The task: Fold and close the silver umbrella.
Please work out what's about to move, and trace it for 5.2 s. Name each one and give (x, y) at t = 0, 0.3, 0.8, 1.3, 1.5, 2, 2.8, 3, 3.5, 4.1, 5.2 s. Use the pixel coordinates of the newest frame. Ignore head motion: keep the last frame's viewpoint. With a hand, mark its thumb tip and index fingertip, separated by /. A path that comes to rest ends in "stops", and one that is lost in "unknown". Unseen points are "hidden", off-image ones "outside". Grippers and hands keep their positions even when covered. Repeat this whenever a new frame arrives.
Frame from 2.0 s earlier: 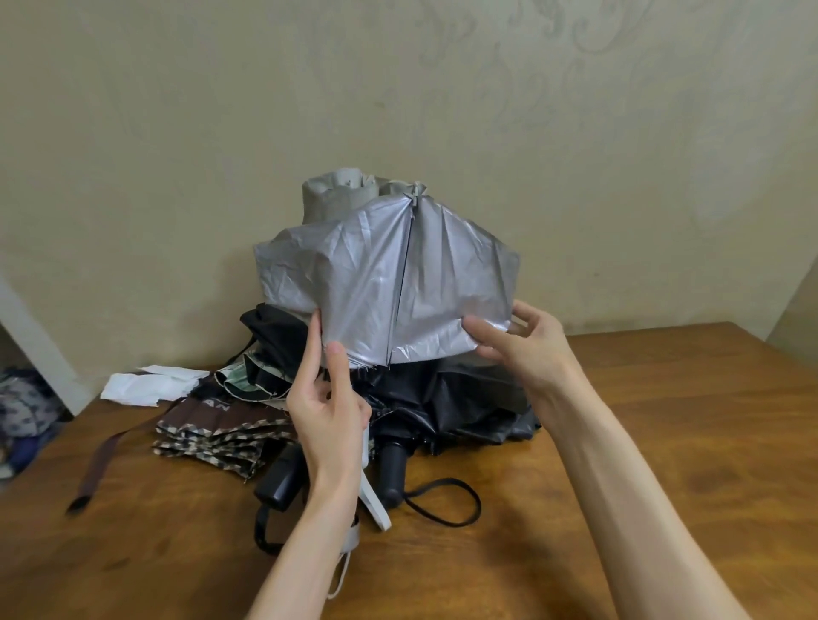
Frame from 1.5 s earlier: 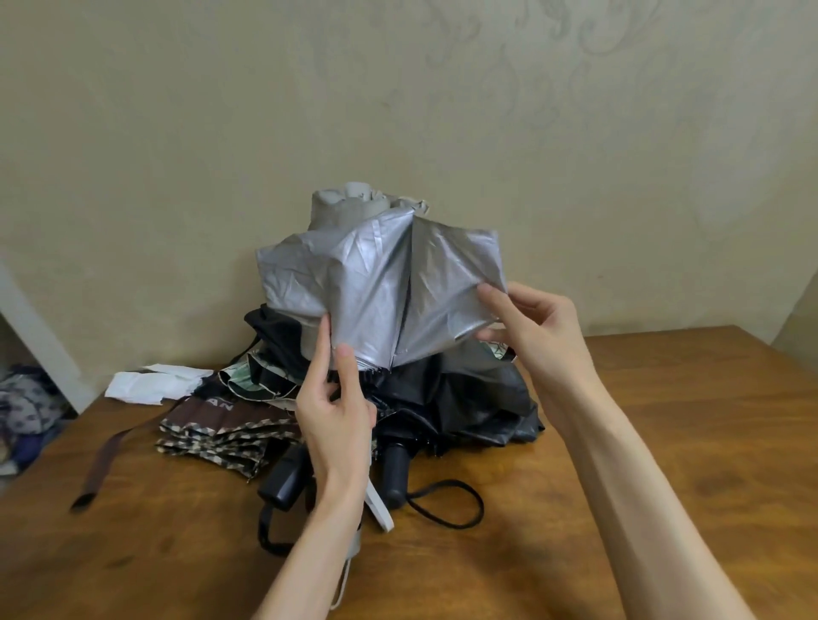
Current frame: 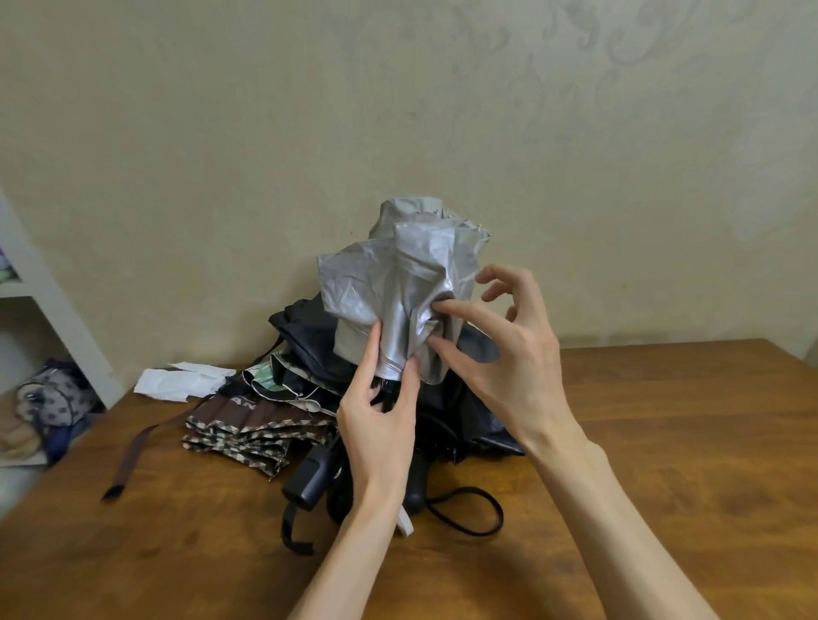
silver folding umbrella: (399, 317) (403, 319) (396, 315) (404, 317) (406, 318) (391, 314) (374, 310) (380, 310) (392, 314) (375, 313) (400, 308)
left hand: (416, 361)/(378, 320) (420, 363)/(382, 321) (410, 364)/(371, 320) (417, 364)/(381, 321) (414, 368)/(382, 320) (391, 356)/(351, 318) (375, 349)/(332, 317) (383, 353)/(342, 317) (395, 354)/(357, 316) (380, 348)/(341, 315) (402, 353)/(406, 344)
right hand: (437, 336)/(446, 310) (446, 326)/(445, 319) (433, 371)/(440, 365) (495, 289)/(504, 240) (498, 288)/(498, 266) (546, 315)/(544, 318) (503, 340)/(519, 323) (520, 308)/(512, 310) (553, 289)/(532, 309) (510, 330)/(513, 332) (429, 304)/(482, 286)

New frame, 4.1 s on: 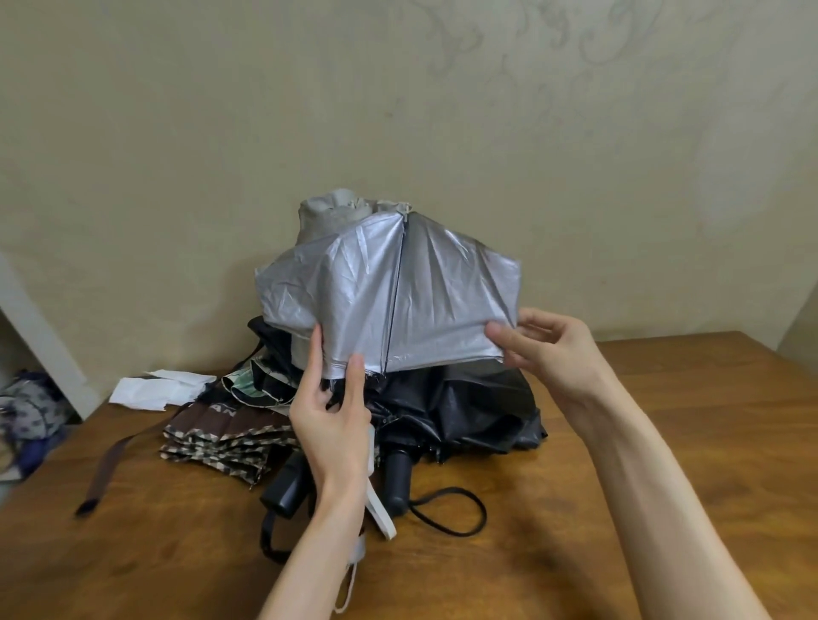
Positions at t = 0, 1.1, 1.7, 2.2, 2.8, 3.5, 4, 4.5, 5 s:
silver folding umbrella: (353, 316) (377, 310) (413, 313) (401, 307) (383, 308) (377, 325) (359, 323) (358, 312) (362, 314)
left hand: (359, 350)/(317, 318) (380, 356)/(384, 346) (433, 378)/(386, 316) (393, 350)/(385, 333) (356, 341)/(373, 354) (352, 350)/(363, 385) (327, 348)/(331, 345) (327, 342)/(347, 357) (336, 345)/(339, 331)
right hand: (488, 329)/(492, 331) (406, 305)/(459, 286) (405, 321)/(418, 306) (453, 326)/(436, 284) (475, 316)/(488, 332) (510, 285)/(505, 272) (520, 323)/(533, 344) (495, 339)/(502, 332) (489, 333)/(502, 307)

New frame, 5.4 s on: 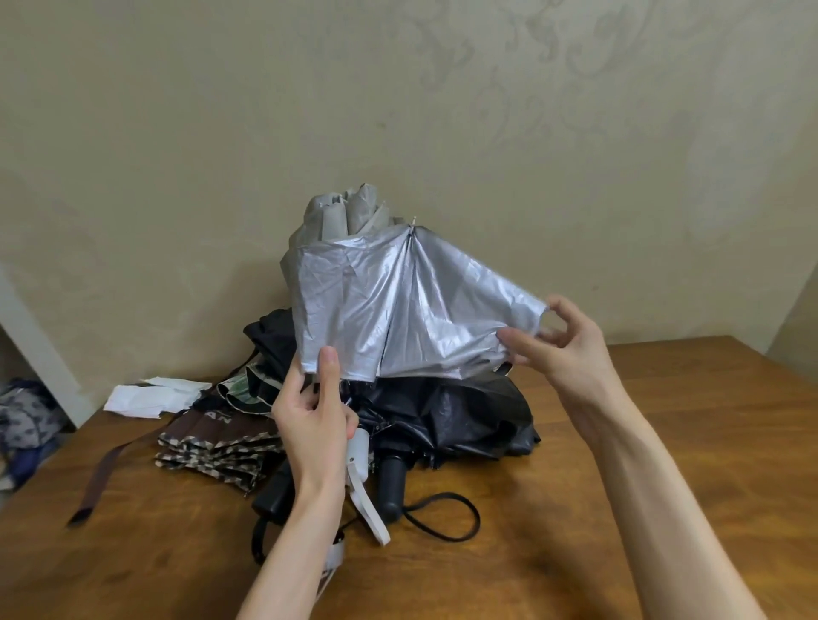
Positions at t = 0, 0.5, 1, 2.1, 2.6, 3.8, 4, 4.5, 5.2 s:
silver folding umbrella: (351, 317) (332, 307) (334, 307) (397, 326) (390, 331) (397, 331) (394, 328) (369, 314) (367, 313)
left hand: (324, 350)/(331, 343) (307, 347)/(327, 360) (311, 346)/(332, 370) (390, 367)/(388, 355) (387, 368)/(374, 339) (422, 383)/(371, 326) (414, 380)/(358, 327) (344, 352)/(356, 351) (334, 345)/(368, 362)
right hand: (500, 333)/(516, 310) (463, 347)/(477, 328) (470, 360)/(470, 339) (405, 312)/(363, 324) (389, 311)/(394, 254) (397, 259)/(413, 249) (438, 245)/(454, 215) (455, 324)/(484, 283) (457, 333)/(469, 343)

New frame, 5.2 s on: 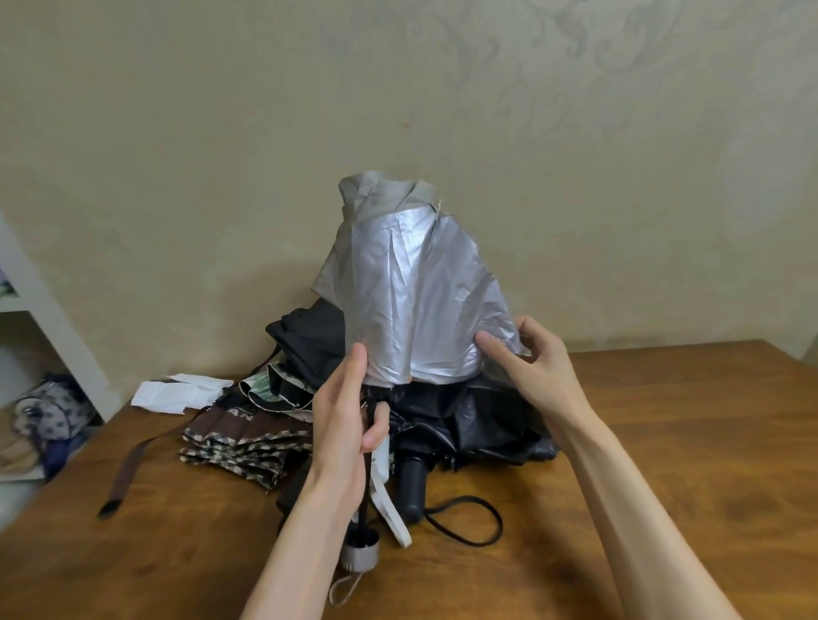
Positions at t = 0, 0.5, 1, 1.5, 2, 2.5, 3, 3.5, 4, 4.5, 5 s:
silver folding umbrella: (390, 313) (381, 316) (368, 317) (365, 316) (367, 320) (365, 319) (372, 318) (397, 322) (395, 340) (388, 320) (412, 332)
left hand: (358, 345)/(391, 363) (376, 355)/(378, 360) (357, 354)/(363, 355) (348, 349)/(361, 370) (358, 351)/(364, 373) (356, 353)/(361, 350) (362, 356)/(363, 348) (401, 360)/(392, 336) (399, 357)/(379, 331) (407, 361)/(342, 329) (429, 382)/(372, 326)
right hand: (480, 335)/(492, 345) (483, 343)/(486, 338) (535, 305)/(528, 299) (548, 296)/(536, 300) (502, 332)/(507, 314) (520, 305)/(523, 326) (520, 318)/(508, 333) (443, 285)/(435, 311) (375, 313)/(351, 274) (398, 272)/(410, 236) (403, 272)/(421, 249)

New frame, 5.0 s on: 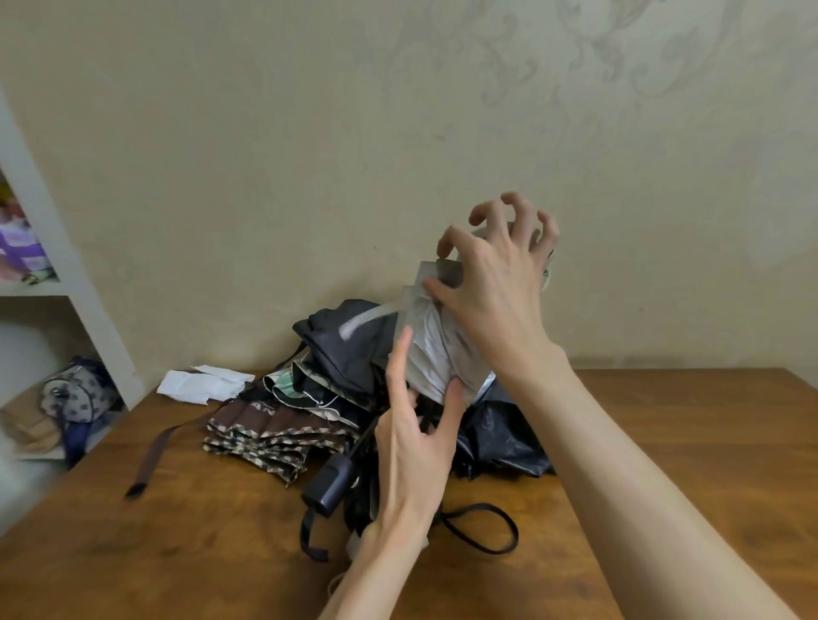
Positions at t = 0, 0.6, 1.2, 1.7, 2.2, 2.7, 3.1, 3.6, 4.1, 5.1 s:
silver folding umbrella: (441, 339) (433, 323) (459, 321) (452, 329) (419, 348) (376, 360) (378, 360) (384, 364) (393, 364) (359, 358)
left hand: (456, 388)/(405, 331) (427, 359)/(386, 314) (461, 368)/(417, 320) (453, 342)/(435, 293) (444, 337)/(369, 275) (395, 340)/(307, 300) (387, 339)/(307, 303) (399, 345)/(322, 304) (393, 335)/(341, 296) (378, 336)/(297, 303)
right hand: (435, 280)/(454, 259) (471, 317)/(504, 311) (460, 329)/(462, 322) (450, 346)/(446, 323) (431, 358)/(434, 340) (395, 401)/(392, 382) (430, 368)/(433, 349) (442, 358)/(434, 352) (432, 355)/(419, 338) (361, 437)/(385, 340)

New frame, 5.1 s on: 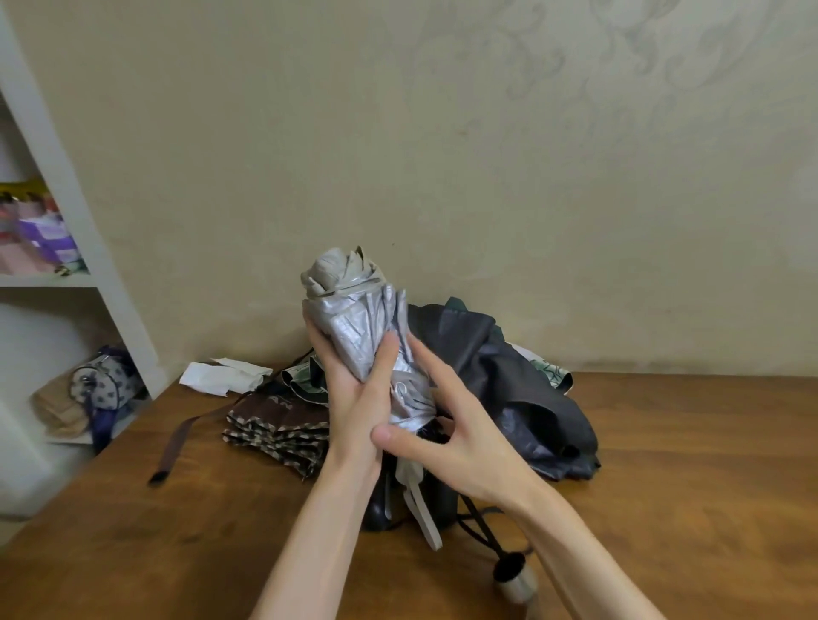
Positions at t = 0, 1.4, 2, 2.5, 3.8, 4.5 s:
silver folding umbrella: (378, 355) (397, 352) (385, 350) (390, 352) (381, 357) (394, 368)
left hand: (397, 334)/(317, 299) (421, 340)/(392, 325) (422, 343)/(375, 310) (422, 350)/(372, 314) (411, 348)/(367, 320) (429, 357)/(379, 316)
right hand: (379, 434)/(404, 338) (426, 387)/(408, 370) (405, 403)/(413, 349) (401, 425)/(404, 369) (403, 411)/(411, 362) (421, 398)/(393, 419)

